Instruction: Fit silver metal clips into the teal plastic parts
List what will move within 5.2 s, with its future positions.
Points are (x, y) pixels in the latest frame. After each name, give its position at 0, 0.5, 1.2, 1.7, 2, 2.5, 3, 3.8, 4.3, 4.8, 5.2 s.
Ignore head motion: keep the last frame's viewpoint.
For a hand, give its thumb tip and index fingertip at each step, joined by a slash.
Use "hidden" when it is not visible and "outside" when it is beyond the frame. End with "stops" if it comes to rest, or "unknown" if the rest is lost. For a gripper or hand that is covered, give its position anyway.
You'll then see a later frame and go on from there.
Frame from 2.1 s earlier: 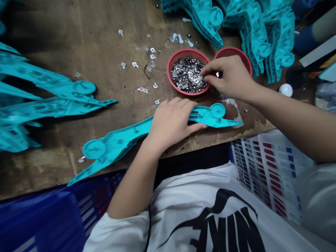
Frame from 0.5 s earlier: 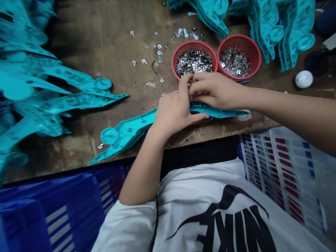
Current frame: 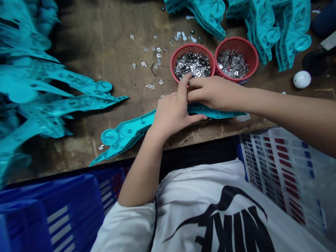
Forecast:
thin brown strip: hidden (219, 92) (200, 97) (181, 101) (182, 101) (185, 102) (187, 102) (188, 102) (189, 100) (191, 90) (193, 79)
small silver metal clip: hidden hidden hidden hidden hidden hidden hidden hidden hidden (208, 81) (195, 102)
left hand: (203, 115)/(193, 76) (200, 118)/(193, 99) (173, 88)/(179, 88) (174, 93)/(182, 93) (178, 95)/(183, 98) (178, 96)/(183, 97) (176, 98)/(183, 96) (175, 97)/(183, 97) (177, 99)/(184, 98) (180, 99)/(182, 99) (181, 102)/(184, 103)
right hand: (190, 101)/(183, 106) (218, 91)/(228, 89) (216, 92)/(214, 91) (189, 103)/(185, 107) (190, 104)/(185, 107) (188, 105)/(184, 108) (197, 105)/(197, 109) (199, 104)/(196, 108) (202, 107)/(201, 113) (205, 79)/(200, 83) (192, 91)/(183, 92)

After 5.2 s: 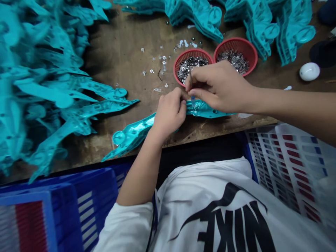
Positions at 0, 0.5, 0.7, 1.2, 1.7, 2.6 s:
thin brown strip: (191, 78) (188, 86) (191, 79) (193, 77) (191, 81) (195, 98)
left hand: (183, 102)/(186, 102) (182, 100)/(187, 101) (181, 102)/(189, 100) (181, 103)/(190, 101) (182, 102)/(190, 91) (192, 103)/(189, 95)
right hand: (189, 90)/(182, 91) (189, 92)/(184, 95) (188, 90)/(183, 93) (183, 94)/(184, 96) (186, 94)/(186, 94) (194, 90)/(191, 90)

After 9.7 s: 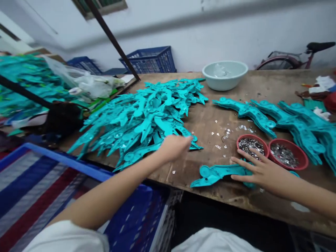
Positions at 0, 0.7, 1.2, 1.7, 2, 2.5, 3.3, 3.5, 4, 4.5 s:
teal plastic part: hidden (146, 87) (174, 72) (244, 160) (250, 163) (243, 169) (220, 172) (220, 170) (221, 169) (222, 168)
left hand: (185, 145)/(185, 141) (150, 92)/(144, 91) (125, 106)/(113, 104) (198, 178)/(188, 168) (201, 178)/(192, 167) (224, 174)/(229, 160) (207, 173)/(207, 160) (205, 170)/(207, 160) (209, 174)/(212, 158) (209, 169)/(213, 158)
right hand: (254, 173)/(231, 176) (268, 179)/(257, 173) (275, 170)/(270, 153) (271, 158)/(257, 150) (267, 168)/(255, 147) (258, 176)/(247, 158) (277, 148)/(276, 147) (279, 146)/(277, 145) (280, 146)/(277, 147) (271, 149)/(272, 149)

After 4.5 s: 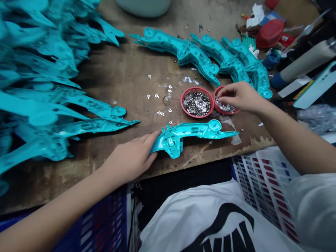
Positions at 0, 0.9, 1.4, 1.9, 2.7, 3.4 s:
right hand: (216, 103)/(216, 103) (206, 123)/(196, 126) (203, 128)/(199, 130) (202, 128)/(200, 133) (204, 128)/(201, 131) (198, 137)/(199, 129)

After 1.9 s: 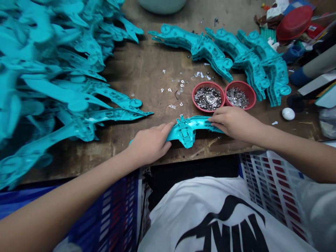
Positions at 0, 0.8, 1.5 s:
right hand: (211, 122)/(209, 127) (213, 122)/(210, 125) (207, 130)/(208, 123)

